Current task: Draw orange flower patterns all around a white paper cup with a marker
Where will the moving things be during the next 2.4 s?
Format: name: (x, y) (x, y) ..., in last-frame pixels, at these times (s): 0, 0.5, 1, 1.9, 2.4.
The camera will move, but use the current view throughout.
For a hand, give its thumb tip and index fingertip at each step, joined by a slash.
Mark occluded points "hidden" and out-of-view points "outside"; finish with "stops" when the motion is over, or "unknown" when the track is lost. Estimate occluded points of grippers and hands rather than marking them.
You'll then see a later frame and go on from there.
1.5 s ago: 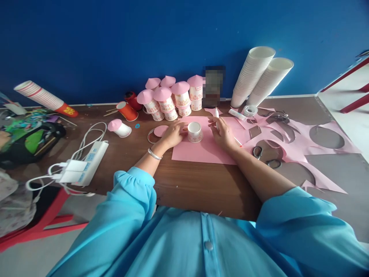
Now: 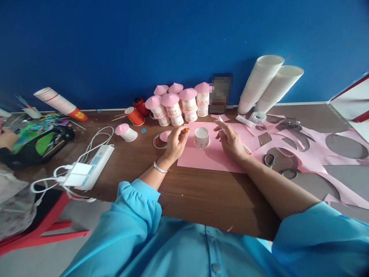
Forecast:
white marker with orange tip: (224, 126) (206, 145) (204, 153) (218, 135) (215, 139)
orange marker cap: (187, 129) (195, 140) (201, 136) (210, 129) (206, 134)
left hand: (190, 132)/(189, 132) (193, 141)/(197, 143) (201, 148)/(191, 158) (197, 141)/(192, 132) unknown
right hand: (221, 133)/(214, 122) (206, 147)/(204, 144) (202, 155)/(201, 150) (213, 136)/(211, 131) (210, 139)/(208, 134)

